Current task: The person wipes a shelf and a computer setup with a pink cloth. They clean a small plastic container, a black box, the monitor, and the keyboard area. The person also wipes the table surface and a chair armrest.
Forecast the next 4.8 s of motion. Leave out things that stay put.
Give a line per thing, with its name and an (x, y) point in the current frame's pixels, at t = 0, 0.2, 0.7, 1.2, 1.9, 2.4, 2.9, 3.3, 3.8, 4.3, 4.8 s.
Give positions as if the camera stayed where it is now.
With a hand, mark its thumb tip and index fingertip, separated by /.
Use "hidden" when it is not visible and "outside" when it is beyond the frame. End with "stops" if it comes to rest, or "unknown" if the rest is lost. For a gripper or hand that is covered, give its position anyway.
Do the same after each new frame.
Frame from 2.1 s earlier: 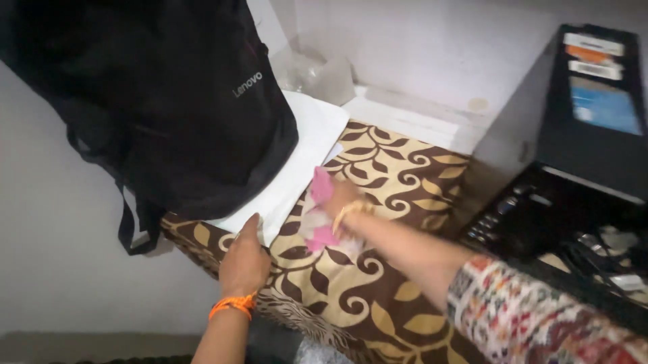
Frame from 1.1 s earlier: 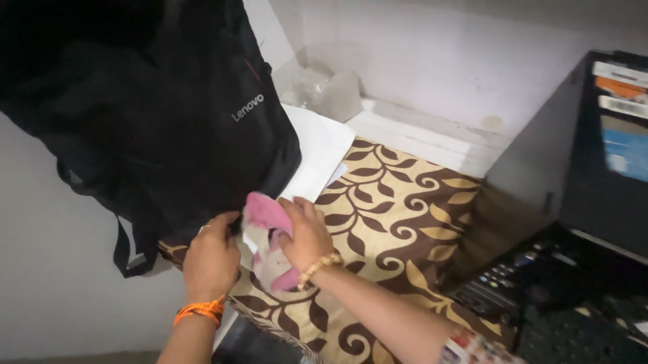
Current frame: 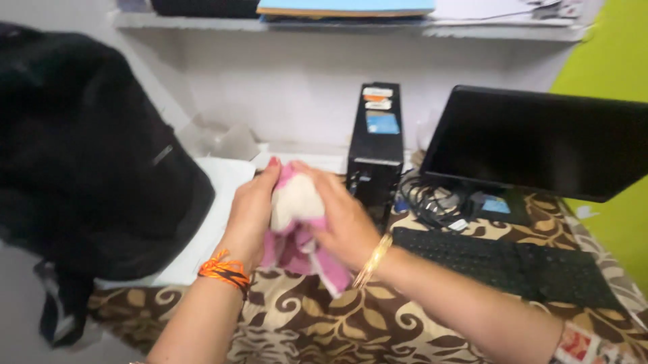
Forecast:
pink and white cloth: (298, 220) (373, 148) (441, 206) (397, 142) (385, 150) (376, 182) (368, 304) (376, 277) (336, 279) (369, 238) (362, 197)
left hand: (273, 164)/(293, 181) (292, 139)/(314, 158) (368, 129)/(352, 145) (408, 150)/(369, 134) (410, 153)/(376, 125) (405, 139)/(373, 126) (375, 164)/(354, 152) (347, 186)/(328, 156) (325, 199)/(325, 202) (325, 213)/(329, 228) (320, 173)/(331, 168)
right hand: (307, 222)/(297, 159) (381, 143)/(377, 90) (450, 203)/(421, 188) (398, 151)/(391, 143) (386, 151)/(390, 145) (371, 192)/(380, 185) (378, 309)/(372, 284) (386, 283)/(373, 264) (346, 270)/(331, 258) (348, 268)/(344, 258) (369, 241)/(355, 228)

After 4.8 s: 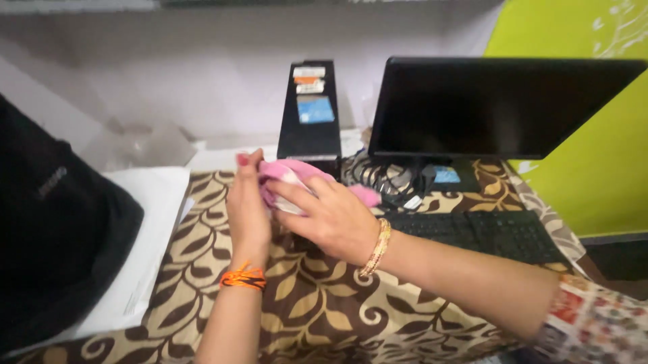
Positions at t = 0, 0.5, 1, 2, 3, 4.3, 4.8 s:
pink and white cloth: (299, 184) (320, 158) (330, 140) (314, 89) (322, 167) (318, 212) (434, 133)
left hand: (244, 164)/(260, 155) (273, 138)/(281, 145) (289, 107)/(287, 129) (310, 106)/(286, 127) (347, 124)/(298, 110) (356, 129)/(315, 100) (417, 73)/(404, 80)
right hand: (312, 232)/(295, 220) (342, 203)/(320, 192) (345, 166)/(323, 161) (304, 117)/(304, 85) (319, 178)/(325, 175) (314, 215)/(311, 197) (401, 155)/(394, 146)

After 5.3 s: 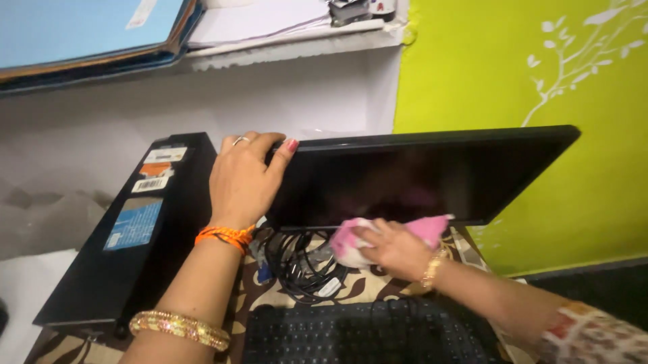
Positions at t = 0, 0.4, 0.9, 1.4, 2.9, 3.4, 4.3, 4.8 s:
pink and white cloth: (380, 238) (319, 135) (532, 143) (268, 223) outside outside (234, 225) (215, 152)
left hand: (291, 146)/(281, 143) (245, 125)/(281, 141) (322, 157)/(296, 138) (282, 267)/(267, 205) outside outside (138, 223)/(141, 218) (185, 201)/(158, 190)
right hand: (375, 258)/(367, 252) (335, 176)/(306, 147) (548, 165)/(536, 143) (305, 276)/(264, 224) outside outside (250, 234)/(243, 208) (211, 171)/(221, 150)

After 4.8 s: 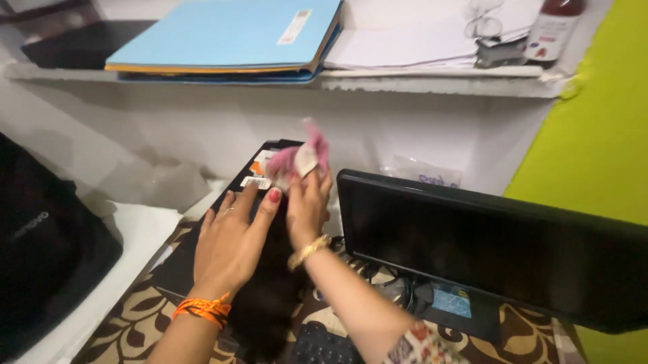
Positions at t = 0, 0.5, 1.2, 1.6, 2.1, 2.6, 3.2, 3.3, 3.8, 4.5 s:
pink and white cloth: (302, 160) (276, 313) (511, 204) (632, 216) outside (608, 303) (576, 321) (565, 330) outside (494, 257)
left hand: (272, 201)/(249, 186) (281, 190)/(264, 182) (390, 232)/(378, 163) (500, 223)/(482, 157) (625, 209)/(537, 151) outside outside outside outside/(634, 154) (486, 178)/(450, 168)
right hand: (295, 177)/(307, 158) (265, 318)/(283, 278) (550, 229)/(502, 191) outside/(628, 171) outside (580, 236)/(548, 243) (537, 239)/(515, 241) (536, 256)/(517, 258) outside (456, 248)/(451, 226)

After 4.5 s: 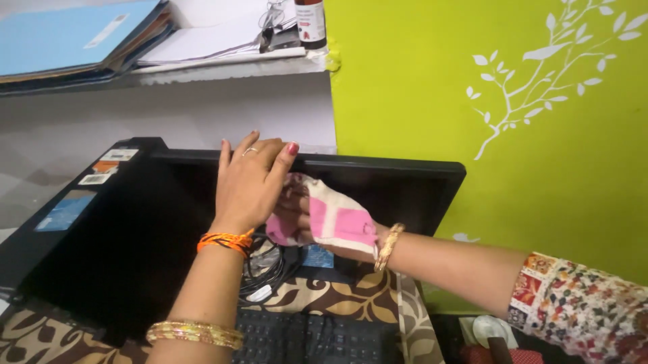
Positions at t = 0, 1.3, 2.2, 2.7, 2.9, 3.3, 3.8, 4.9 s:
pink and white cloth: (326, 215) (404, 255) (366, 256) (353, 278) (355, 286) (329, 261) (337, 290) (351, 336)
left hand: (289, 150)/(279, 143) (291, 164)/(231, 120) (313, 214)/(286, 174) (291, 280)/(271, 254) (293, 280)/(271, 254) (284, 268)/(272, 247) (284, 269)/(273, 246) (301, 320)/(299, 302)
right hand: (294, 213)/(289, 194) (402, 275)/(391, 262) (371, 280)/(363, 264) (371, 291)/(357, 275) (359, 282)/(345, 266) (306, 277)/(308, 254) (348, 296)/(329, 290) (360, 348)/(319, 336)

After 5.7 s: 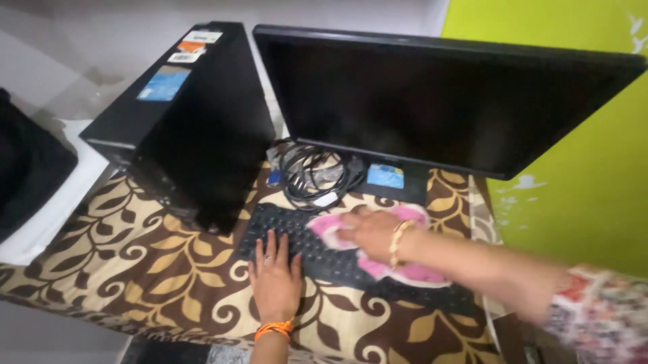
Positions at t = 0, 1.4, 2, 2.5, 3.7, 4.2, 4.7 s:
pink and white cloth: (370, 241) (322, 295) (326, 292) (331, 284) (432, 315) (369, 324) (250, 290)
left hand: (297, 258)/(281, 238) (240, 245)/(236, 237) (274, 254)/(242, 239) (283, 258)/(248, 236) (369, 295)/(343, 271) (353, 354)/(338, 326) outside
right hand: (367, 248)/(337, 240) (300, 271)/(281, 281) (339, 293)/(324, 275) (346, 309)/(319, 285) (459, 350)/(417, 330) (392, 316)/(352, 301) (273, 292)/(249, 271)

